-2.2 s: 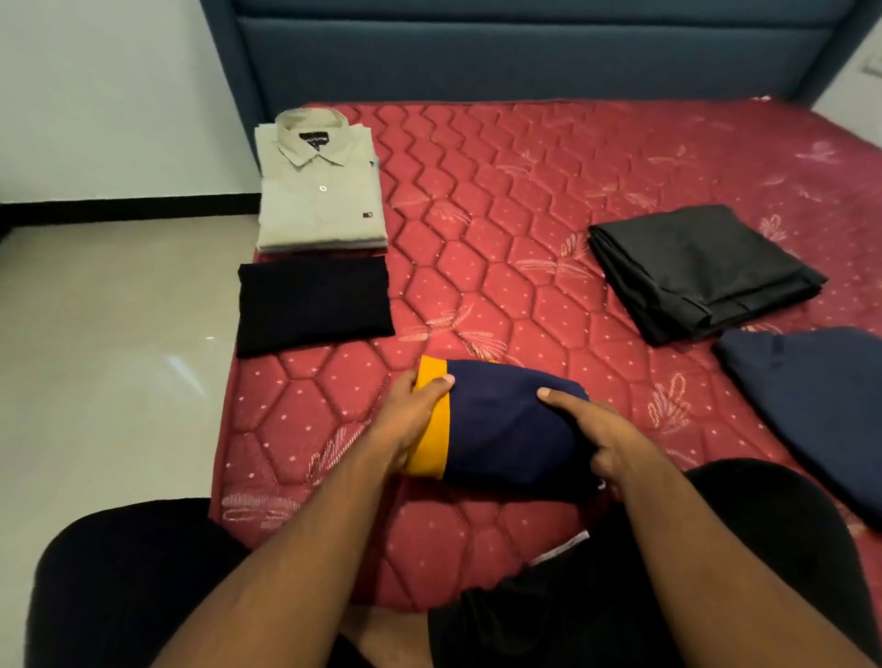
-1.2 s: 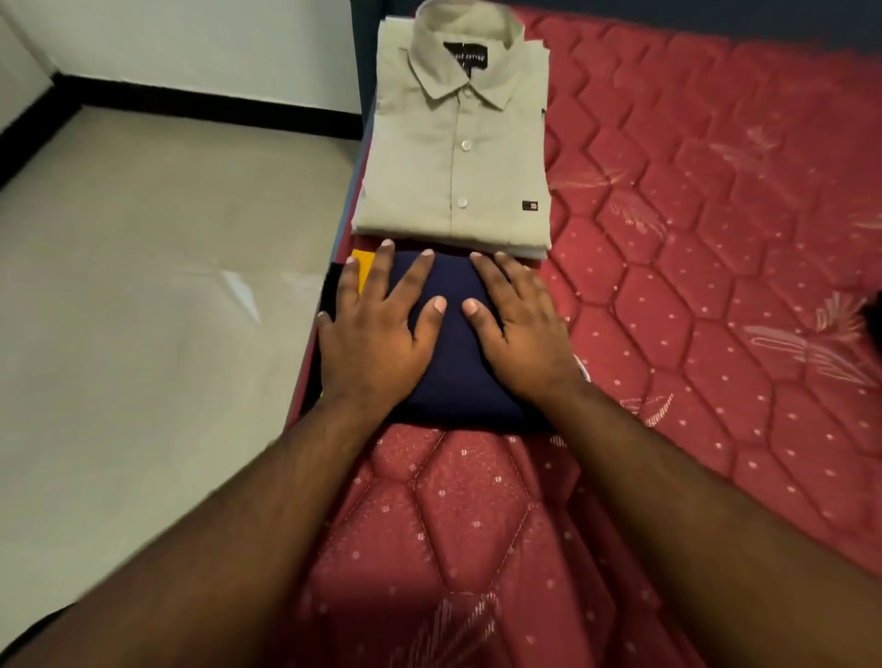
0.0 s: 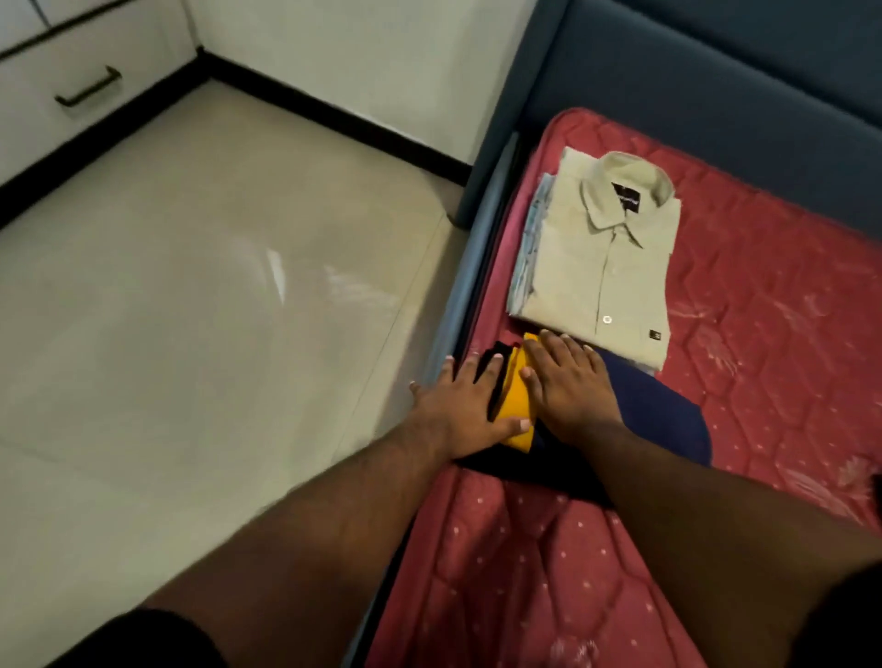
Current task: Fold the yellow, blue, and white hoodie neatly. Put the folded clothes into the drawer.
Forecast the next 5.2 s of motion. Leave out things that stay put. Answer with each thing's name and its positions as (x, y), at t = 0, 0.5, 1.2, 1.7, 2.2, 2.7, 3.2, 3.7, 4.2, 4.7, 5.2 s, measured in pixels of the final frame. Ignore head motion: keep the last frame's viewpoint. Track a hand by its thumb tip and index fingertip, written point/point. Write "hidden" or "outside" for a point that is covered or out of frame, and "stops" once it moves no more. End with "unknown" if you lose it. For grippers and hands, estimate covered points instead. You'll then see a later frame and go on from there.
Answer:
folded navy and yellow garment: (627, 410) (573, 324) (573, 324) (573, 324) (573, 324) (573, 324) (573, 324) (573, 324) (573, 324) (573, 324) (628, 394)
left hand: (525, 419)/(494, 351) outside unknown
right hand: (527, 370)/(530, 342) outside unknown

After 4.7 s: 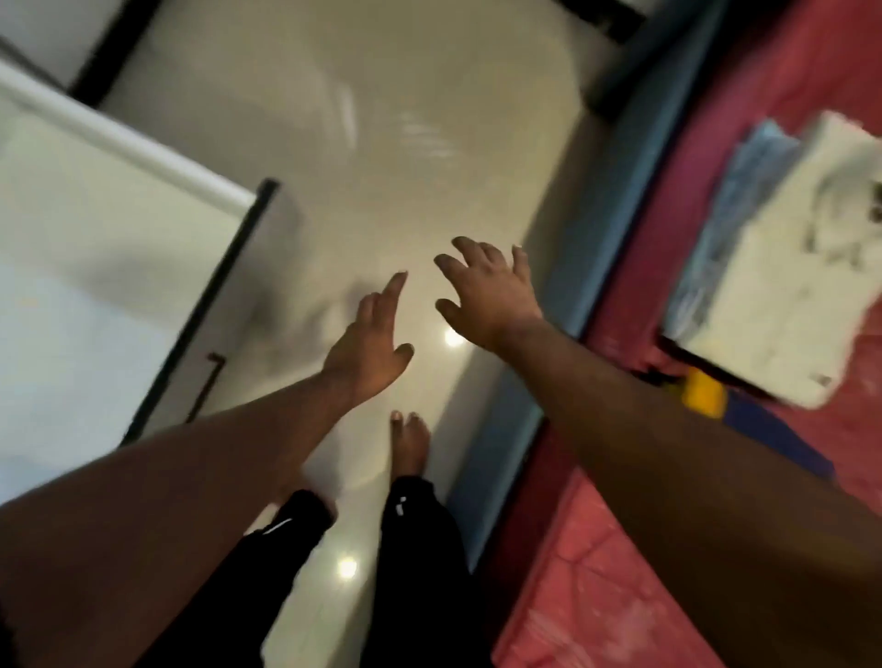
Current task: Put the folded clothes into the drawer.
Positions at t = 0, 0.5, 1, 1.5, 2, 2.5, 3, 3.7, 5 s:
folded navy and yellow garment: (751, 420) (781, 480) (747, 464) (546, 357) outside (75, 236) (91, 236) stops
small folded black garment: hidden (665, 503) (662, 504) (417, 419) (226, 352) (73, 299) hidden hidden hidden
stack of folded shirts with beige shirt on top: (786, 262) (786, 262) (786, 262) (786, 262) (786, 262) (786, 262) (786, 262) (786, 262) (722, 394)
left hand: (413, 348)/(401, 272) (733, 431)/(640, 374) (694, 425)/(663, 412) (492, 337)/(459, 312) outside (28, 255)/(34, 271) (73, 184)/(50, 173) (746, 256)/(693, 223) (782, 280)/(770, 231)
right hand: (440, 300)/(439, 255) (796, 465)/(802, 450) (772, 444)/(748, 443) (611, 341)/(587, 335) (41, 165)/(72, 158) (69, 199)/(80, 187) (78, 153)/(84, 129) (817, 317)/(847, 302) (718, 470)/(691, 460)

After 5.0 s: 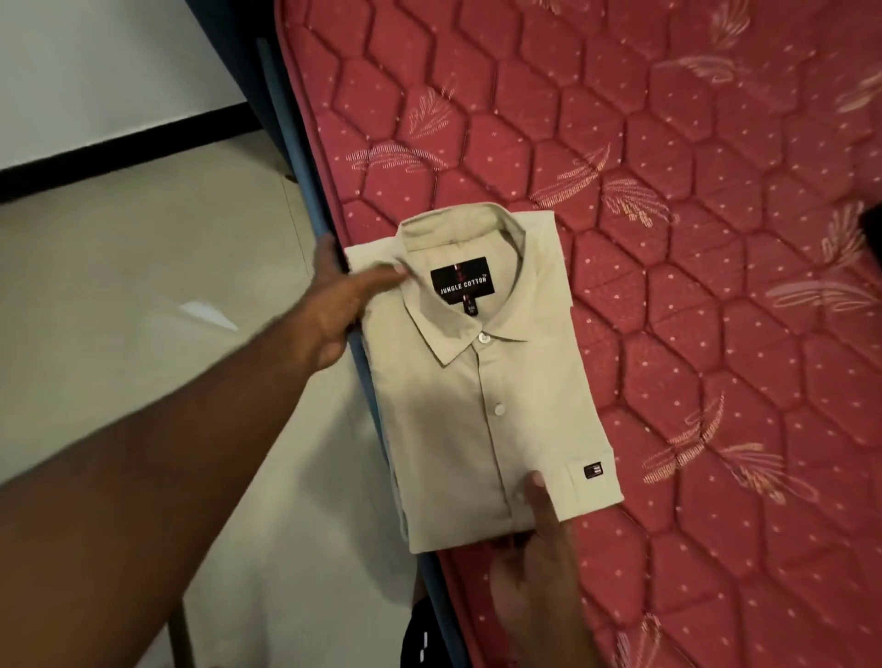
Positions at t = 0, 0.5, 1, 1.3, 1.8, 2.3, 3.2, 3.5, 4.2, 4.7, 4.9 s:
stack of folded shirts with beige shirt on top: (482, 379) (475, 395) (468, 412) (285, 506) outside outside outside outside outside hidden hidden

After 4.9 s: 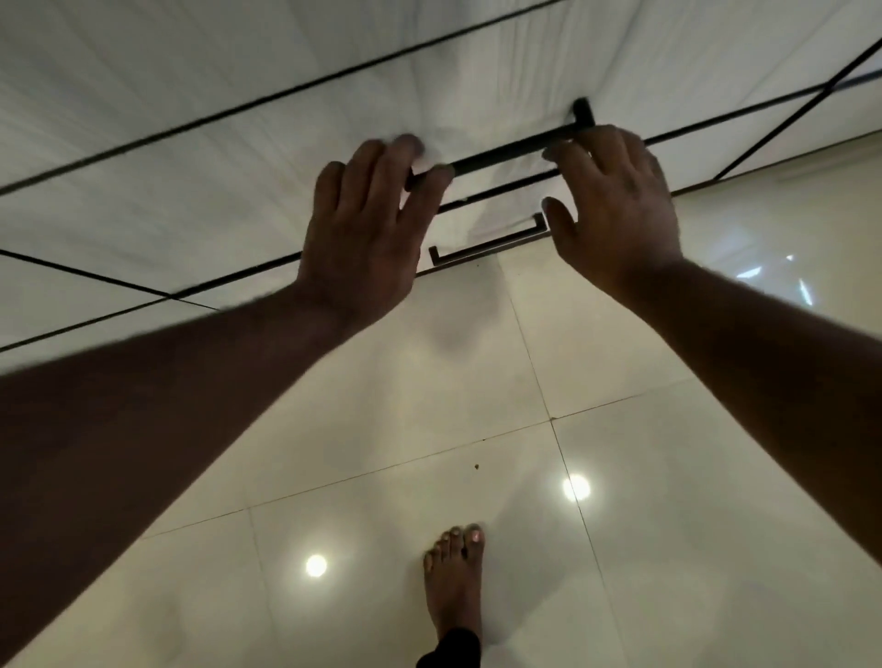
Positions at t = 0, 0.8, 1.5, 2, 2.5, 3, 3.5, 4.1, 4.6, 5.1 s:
wood-grain drawer with black handle: (496, 138) (642, 300) (709, 498) (619, 534) stops
left hand: (430, 303)/(457, 248) (556, 540)/(532, 405) outside unknown
right hand: (552, 198)/(556, 139) outside/(715, 656) outside unknown

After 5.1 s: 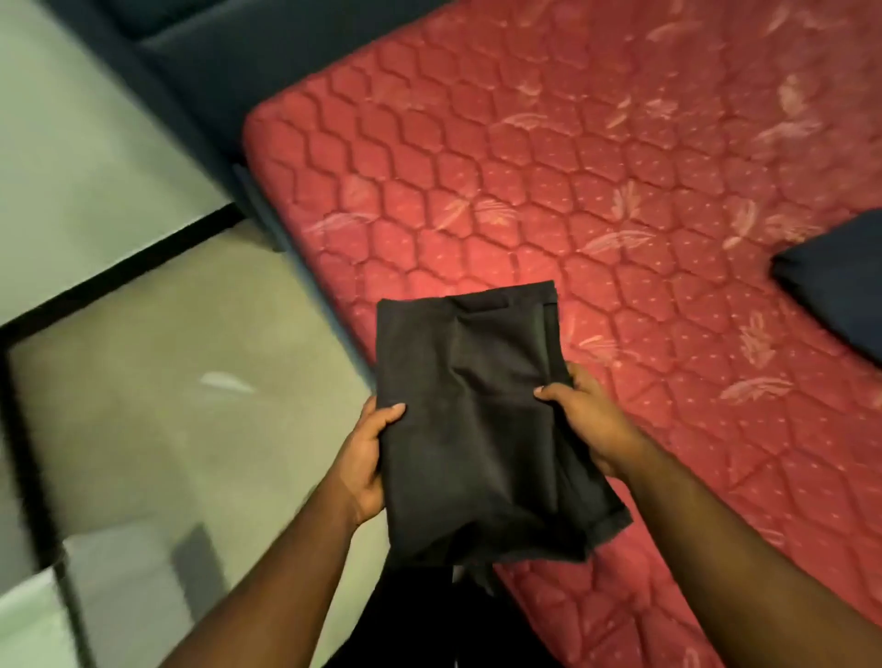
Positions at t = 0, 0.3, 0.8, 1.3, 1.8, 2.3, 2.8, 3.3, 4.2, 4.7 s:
folded dark grey trousers: (482, 424) (176, 652) outside outside outside outside stops
folded plain navy garment: (841, 282) (841, 282) (841, 282) (841, 282) (841, 282) (841, 282) (841, 282) (841, 282) outside (749, 413)
left hand: (409, 412)/(416, 392) outside outside outside outside outside (216, 597)/(197, 513) (844, 439)/outside (824, 274)/(772, 254) (655, 394)/(662, 354)
right hand: (537, 394)/(533, 376) (222, 567)/(217, 534) outside outside outside outside (321, 539)/(308, 475) outside outside (754, 510)/(773, 508)

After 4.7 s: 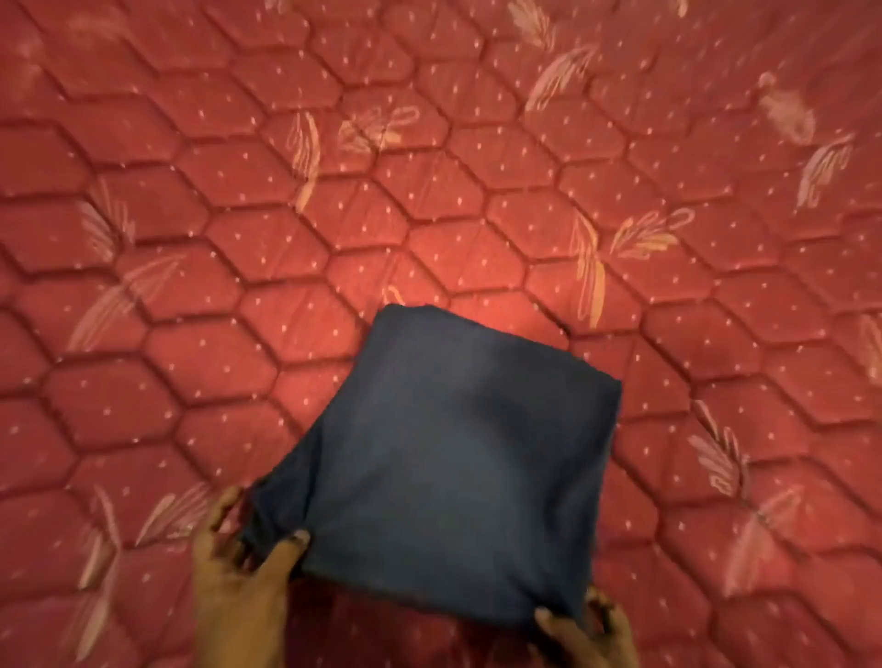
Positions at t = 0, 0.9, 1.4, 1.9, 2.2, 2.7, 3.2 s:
folded plain navy garment: (448, 461) (388, 635) hidden hidden hidden outside outside
left hand: (303, 534)/(247, 485) (402, 647)/(396, 634) unknown
right hand: (511, 657)/(548, 591) (453, 526)/(475, 482) unknown

